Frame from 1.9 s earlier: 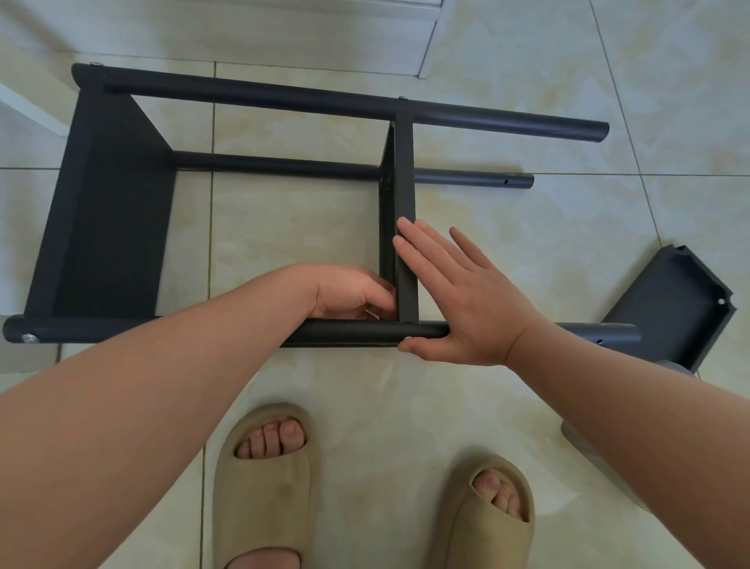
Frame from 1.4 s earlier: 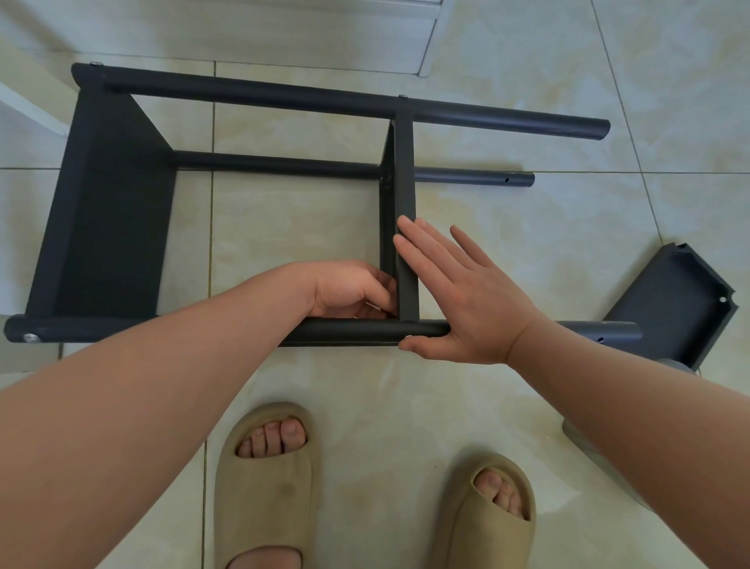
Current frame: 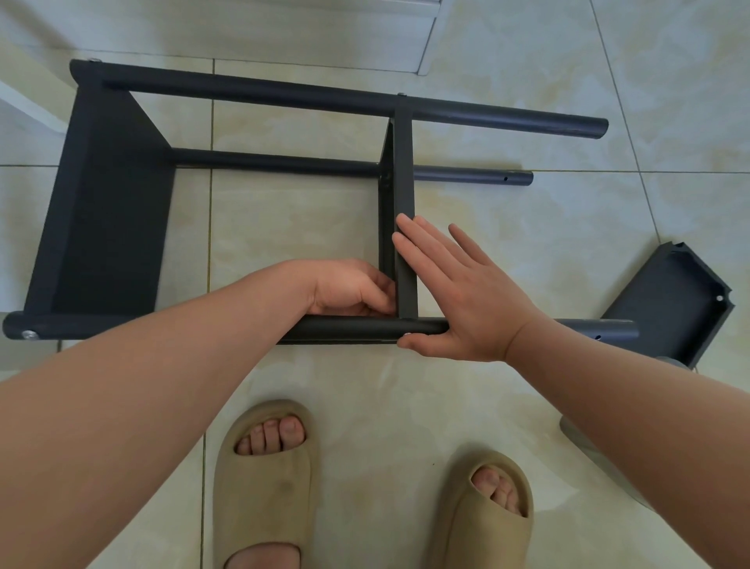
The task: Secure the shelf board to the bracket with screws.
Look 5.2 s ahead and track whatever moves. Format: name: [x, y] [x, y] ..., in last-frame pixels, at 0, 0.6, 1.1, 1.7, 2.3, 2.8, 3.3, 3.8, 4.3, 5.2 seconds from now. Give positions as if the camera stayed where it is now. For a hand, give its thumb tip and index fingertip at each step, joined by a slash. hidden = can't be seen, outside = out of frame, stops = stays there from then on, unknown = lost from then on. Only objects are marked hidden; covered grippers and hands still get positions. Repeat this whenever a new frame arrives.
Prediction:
black metal shelf rack: [397, 194] [398, 194] [397, 193] [394, 204] [415, 264] [428, 294] [412, 218] [412, 279] [410, 212] [410, 212]
left hand: [387, 316]/[403, 317] [396, 307]/[408, 317] [388, 313]/[403, 316] [374, 301]/[349, 336] [358, 257]/[353, 256] [349, 213]/[376, 200] [337, 93]/[351, 86] [533, 171]/[533, 71] outside [622, 466]/[623, 461]
right hand: [397, 331]/[402, 233] [396, 331]/[402, 233] [396, 331]/[402, 233] [394, 340]/[398, 235] [576, 252]/[554, 222] [618, 230]/[588, 186] [527, 134]/[539, 78] [646, 260]/[687, 150] outside [636, 471]/[627, 465]

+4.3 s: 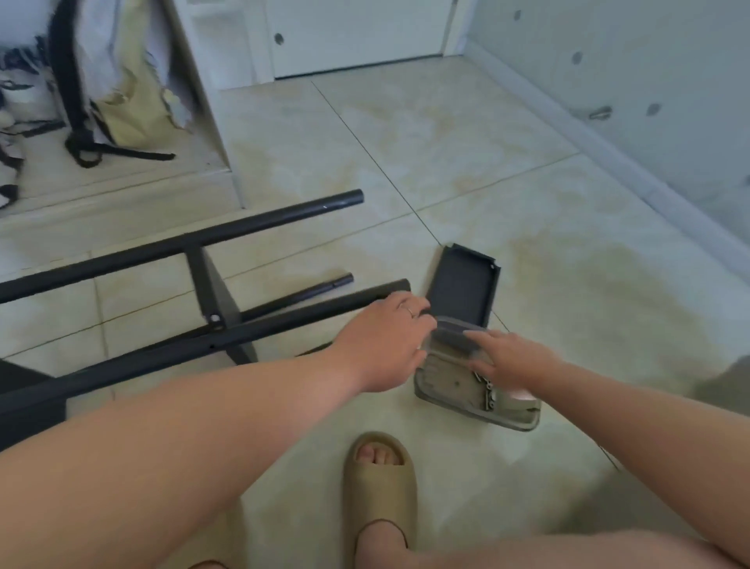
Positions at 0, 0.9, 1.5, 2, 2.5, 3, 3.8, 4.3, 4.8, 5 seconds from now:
black metal shelf rack: [214, 299] [214, 299] [214, 299] [217, 298] [231, 292] [229, 288] [229, 282] [231, 283] [232, 292] [231, 290]
silver screw: hidden hidden [411, 335] [313, 337] [203, 339] [199, 345] [207, 330] [209, 293] [190, 265] [182, 262]
left hand: [426, 345]/[432, 313] [430, 395]/[434, 392] [357, 388]/[343, 386] [151, 352]/[153, 335] [193, 351]/[199, 343] [199, 348]/[204, 336] [206, 342]/[210, 314] [204, 352]/[208, 315] stops
right hand: [468, 359]/[465, 329] [470, 399]/[469, 399] [421, 334]/[412, 337] [226, 339]/[215, 354] [221, 343]/[219, 340] [216, 349]/[219, 347] [222, 330]/[222, 329] [229, 294]/[224, 292] [198, 273]/[194, 285] [187, 272]/[182, 282]

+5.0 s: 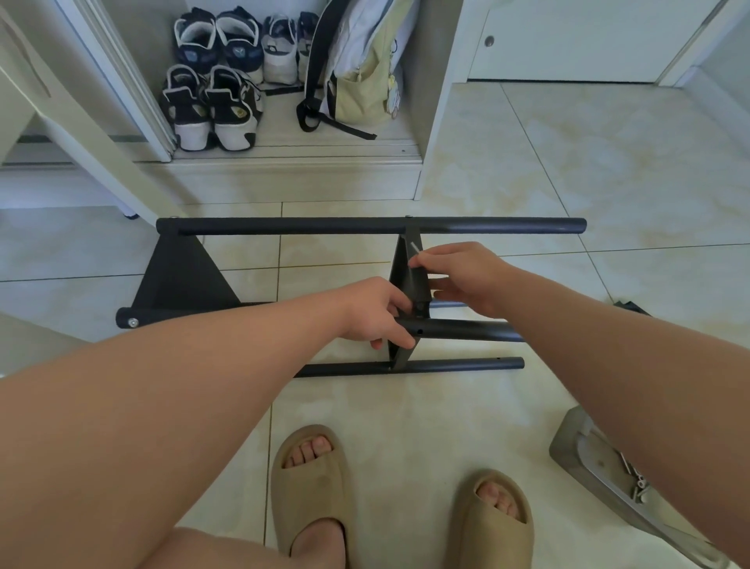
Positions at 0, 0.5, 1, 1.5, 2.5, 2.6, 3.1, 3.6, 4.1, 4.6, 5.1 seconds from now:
black metal shelf rack: [411, 282] [411, 280] [406, 276] [407, 262] stops
silver screw: [415, 249] [403, 239] [407, 240] [461, 285] [420, 304] [422, 302] [419, 310] stops
left hand: [415, 338]/[411, 304] [416, 334]/[414, 312] [413, 322]/[406, 322] [420, 305]/[407, 297] [417, 315]/[413, 305] [416, 316]/[412, 305] [408, 319]/[409, 311] stops
right hand: [416, 260]/[407, 267] [408, 248]/[398, 255] [410, 248]/[399, 255] [457, 291]/[455, 292] [444, 315]/[429, 313] [445, 315]/[431, 312] [434, 320]/[424, 320] [427, 317]/[421, 317] [426, 308]/[428, 313] stops

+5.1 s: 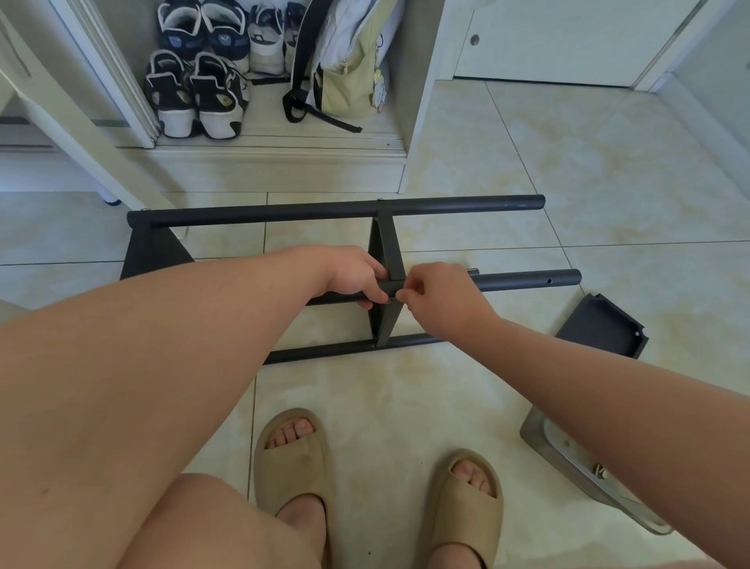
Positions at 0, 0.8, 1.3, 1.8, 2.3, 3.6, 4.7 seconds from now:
black metal shelf rack: [387, 256] [386, 251] [385, 253] [385, 254] [403, 254] [395, 270] [395, 270]
silver screw: [397, 293] hidden hidden hidden hidden hidden [418, 296]
left hand: [383, 300]/[386, 296] [398, 265]/[385, 295] [391, 269]/[379, 292] [391, 270]/[383, 291] [413, 268]/[403, 287] [554, 413]/[543, 411] [551, 414]/[546, 415]
right hand: [402, 288]/[406, 297] [398, 295]/[402, 296] [395, 293]/[405, 298] [396, 288]/[404, 274] [417, 287]/[430, 287] [609, 477]/[587, 465] [593, 476]/[585, 473]

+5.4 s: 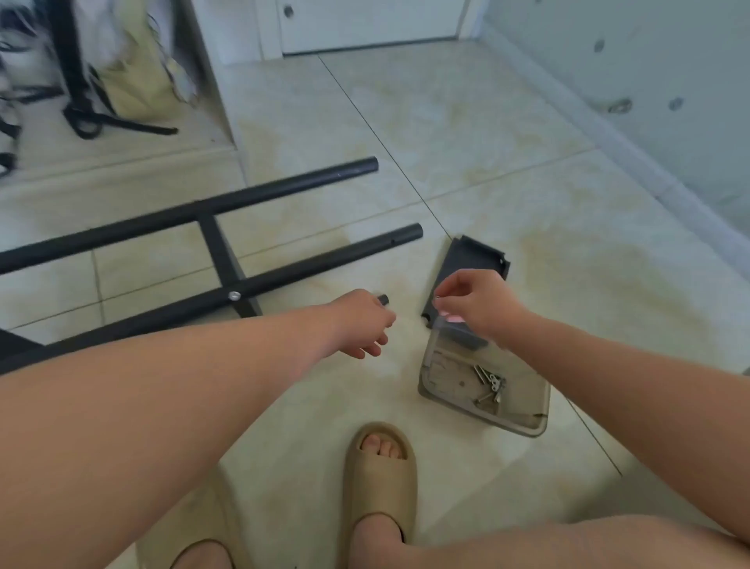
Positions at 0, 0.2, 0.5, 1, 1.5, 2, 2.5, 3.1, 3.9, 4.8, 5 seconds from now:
black metal shelf rack: [223, 260] [223, 260] [223, 260] [241, 270] [243, 267] [271, 295] stops
silver screw: [234, 296] [234, 296] [234, 296] [234, 296] [238, 300] [258, 340] hidden hidden hidden hidden hidden
small metal nut: [441, 311] [365, 268] [228, 259] hidden hidden hidden hidden hidden hidden hidden hidden
left hand: [390, 317]/[391, 328] [311, 272]/[326, 302] [213, 233]/[251, 260] [153, 275]/[184, 275] [222, 303]/[236, 301] [234, 329]/[258, 334] [236, 333]/[258, 338] [243, 334]/[256, 339] [242, 333]/[258, 329] [261, 328]/[267, 337] [254, 332]/[265, 337]
right hand: [437, 304]/[437, 302] [368, 271]/[368, 268] [241, 263]/[230, 260] [254, 287]/[266, 267] [236, 294]/[269, 292] [255, 339]/[259, 273] [236, 352]/[239, 262] [241, 343]/[237, 265] stops

